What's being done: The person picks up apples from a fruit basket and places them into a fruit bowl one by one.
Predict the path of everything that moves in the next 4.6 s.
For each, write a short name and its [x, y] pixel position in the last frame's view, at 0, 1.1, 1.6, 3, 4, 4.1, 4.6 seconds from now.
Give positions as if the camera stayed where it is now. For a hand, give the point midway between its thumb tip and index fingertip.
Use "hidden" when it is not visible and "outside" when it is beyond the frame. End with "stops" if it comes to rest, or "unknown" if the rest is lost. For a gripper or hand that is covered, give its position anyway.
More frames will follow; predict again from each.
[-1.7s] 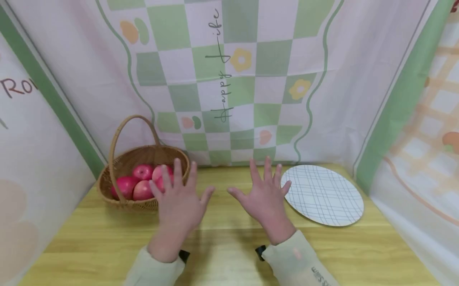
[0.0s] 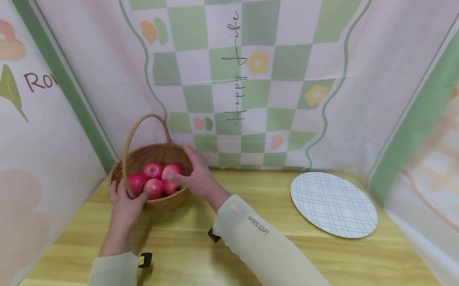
wicker basket with handle: [153, 176] [174, 173] [188, 175] [221, 186] stops
red apple: [171, 187] [187, 192] [199, 196] [229, 211] [225, 215] [225, 215] [228, 209]
pale red apple: [172, 172] [187, 173] [200, 175] [233, 187] [233, 195] stops
red apple: [153, 189] [167, 186] [179, 188] [211, 196] [208, 203] stops
red apple: [152, 171] [172, 165] [184, 165] [218, 172] [219, 179] stops
dark red apple: [135, 184] [149, 173] [164, 173] [199, 179] [189, 189] stops
left hand: [145, 184] [164, 184] [177, 185] [206, 193] stops
right hand: [184, 159] [191, 185] [203, 193] [233, 214] [229, 214] [229, 213] [233, 204]

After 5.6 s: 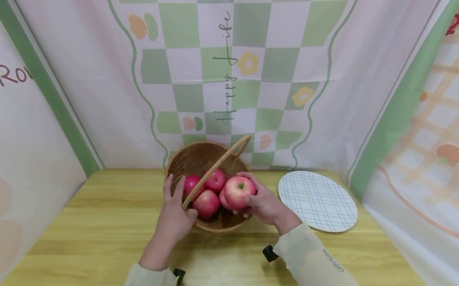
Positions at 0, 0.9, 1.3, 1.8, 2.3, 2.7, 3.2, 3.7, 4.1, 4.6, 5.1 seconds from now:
red apple: [240, 192] [297, 185] [312, 185] [309, 179] [307, 175] stops
right hand: [248, 185] [304, 179] [320, 177] [320, 172] [323, 172] [329, 169] [321, 142] [256, 150] [236, 173] [236, 189] [235, 198]

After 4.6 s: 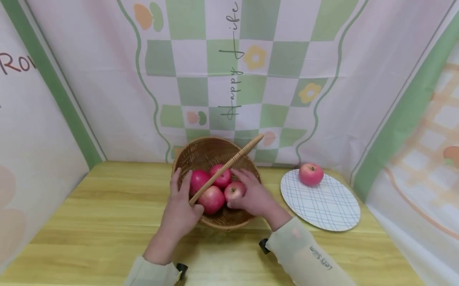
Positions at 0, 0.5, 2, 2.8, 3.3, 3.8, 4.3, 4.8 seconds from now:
pale red apple: [235, 193] [234, 195] [236, 193] [246, 186] [248, 186] [273, 192] [321, 199] [342, 198]
right hand: [239, 186] [237, 195] [241, 191] [251, 188] [254, 188] [282, 194] [326, 195] [343, 192]

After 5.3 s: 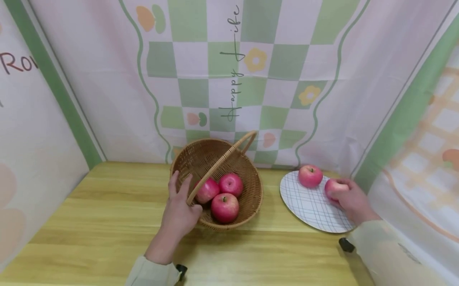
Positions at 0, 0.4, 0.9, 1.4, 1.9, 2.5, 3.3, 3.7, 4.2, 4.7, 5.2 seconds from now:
red apple: [225, 208] [225, 208] [225, 208] [225, 208] [225, 208] [225, 208] [230, 215] [231, 216] [224, 218] [224, 222] [223, 221]
right hand: [339, 187] [347, 182] [357, 177] [339, 159] [287, 162] [239, 193] [233, 206] [231, 204] [227, 206] [225, 211] [227, 210]

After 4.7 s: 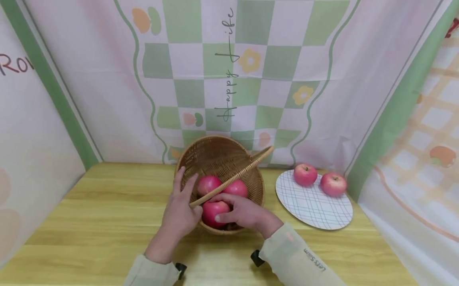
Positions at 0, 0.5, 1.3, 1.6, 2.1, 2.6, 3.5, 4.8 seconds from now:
red apple: [216, 213] [217, 209] [227, 191] [232, 188] [250, 186] [286, 179] [294, 188] [291, 187]
right hand: [221, 209] [222, 208] [239, 193] [246, 188] [265, 186] [299, 180] [300, 185] [306, 184]

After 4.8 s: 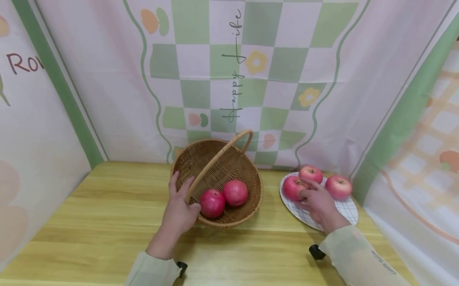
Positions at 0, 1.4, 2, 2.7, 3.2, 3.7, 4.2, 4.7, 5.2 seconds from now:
red apple: [235, 192] [235, 192] [239, 196] [240, 197] [239, 195] [242, 193] [244, 188] [260, 187] [296, 190]
left hand: [205, 190] [210, 192] [216, 193] [216, 194] [213, 193] [213, 193] [208, 193] stops
right hand: [310, 185] [250, 182] [243, 192] [246, 193] [245, 194] [246, 191] [249, 186] [267, 184] [304, 186]

